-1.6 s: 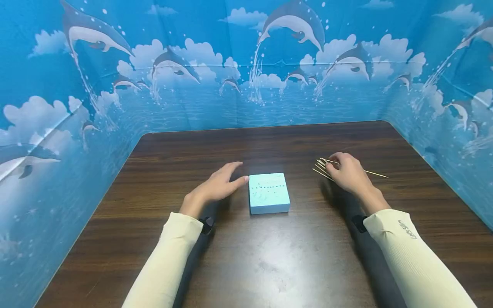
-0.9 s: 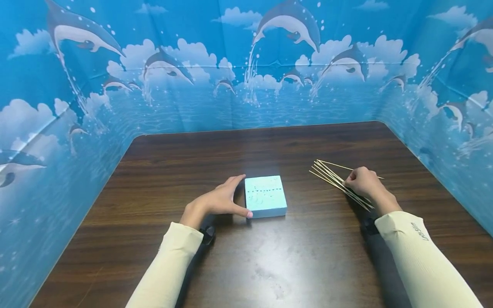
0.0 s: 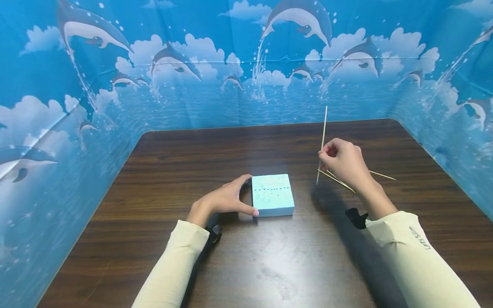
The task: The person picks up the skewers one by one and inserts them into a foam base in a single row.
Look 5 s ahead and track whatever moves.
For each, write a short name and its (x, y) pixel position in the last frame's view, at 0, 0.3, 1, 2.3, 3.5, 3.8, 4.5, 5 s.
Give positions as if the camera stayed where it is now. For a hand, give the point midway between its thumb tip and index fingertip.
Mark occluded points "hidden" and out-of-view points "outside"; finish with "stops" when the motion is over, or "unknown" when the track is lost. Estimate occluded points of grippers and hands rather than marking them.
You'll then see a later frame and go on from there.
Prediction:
thin wooden skewer: (322, 145) (294, 141) (258, 156) (256, 166) stops
thin wooden skewer: (371, 172) (371, 172) (371, 172) (371, 172) (371, 172) (371, 172) (361, 164) (357, 159)
right hand: (317, 155) (287, 153) (251, 167) (251, 178) (320, 153) (343, 157) (353, 167) (356, 161)

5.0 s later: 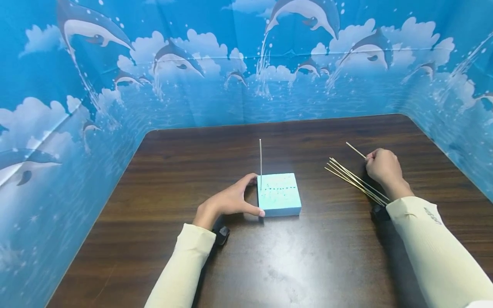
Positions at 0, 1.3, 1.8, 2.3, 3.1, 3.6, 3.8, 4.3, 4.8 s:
thin wooden skewer: (368, 159) (269, 149) (269, 154) (266, 159) (266, 166) stops
right hand: (365, 159) (267, 146) (265, 151) (263, 159) (267, 161) (314, 149) (327, 151) (346, 161) (346, 177)

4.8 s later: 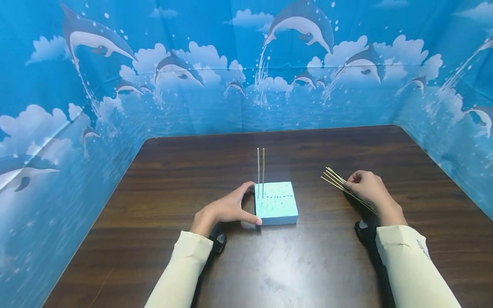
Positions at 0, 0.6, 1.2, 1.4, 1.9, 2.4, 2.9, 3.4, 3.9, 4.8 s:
thin wooden skewer: (350, 187) (351, 187) (350, 177) (342, 171) (301, 158) (275, 161) (272, 163) (269, 174) stops
right hand: (342, 184) (344, 188) (342, 178) (332, 167) (296, 155) (271, 162) (268, 165) (265, 178) (266, 180) (295, 165)

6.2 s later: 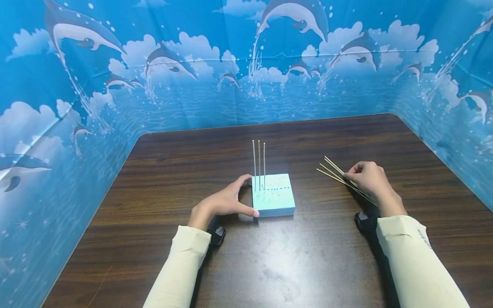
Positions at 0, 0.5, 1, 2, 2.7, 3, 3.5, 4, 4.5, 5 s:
thin wooden skewer: (349, 178) (349, 177) (349, 178) (345, 156) (299, 142) (281, 149) (270, 156) (268, 164) stops
right hand: (342, 176) (342, 180) (343, 181) (342, 153) (299, 144) (281, 150) (269, 158) (268, 168) (267, 171) (277, 165)

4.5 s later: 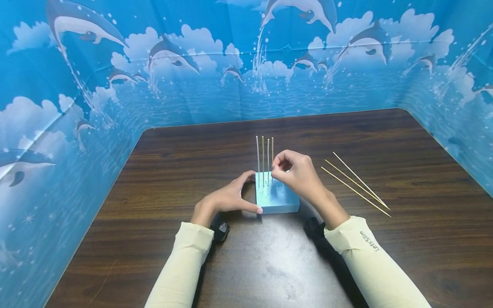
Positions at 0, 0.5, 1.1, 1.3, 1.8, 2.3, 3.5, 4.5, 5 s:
thin wooden skewer: (361, 181) (361, 181) (361, 181) (361, 181) (361, 181) (361, 180) (346, 160) (286, 147) (279, 152)
right hand: (271, 168) (282, 162) (330, 154) (341, 155) (353, 165) (351, 174) (339, 158) (283, 154) (276, 159)

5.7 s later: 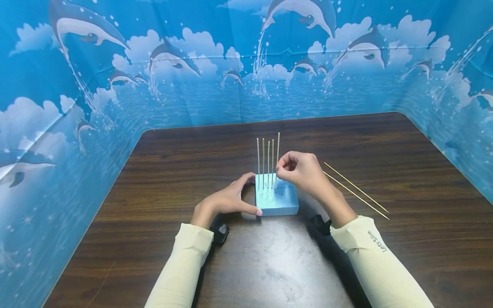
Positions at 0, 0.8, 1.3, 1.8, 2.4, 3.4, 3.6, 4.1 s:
thin wooden skewer: (357, 187) (357, 187) (357, 187) (357, 187) (352, 184) (351, 183) (351, 181) (327, 160)
right hand: (275, 170) (283, 165) (320, 159) (335, 166) (339, 177) (339, 179) (338, 174) (318, 150)

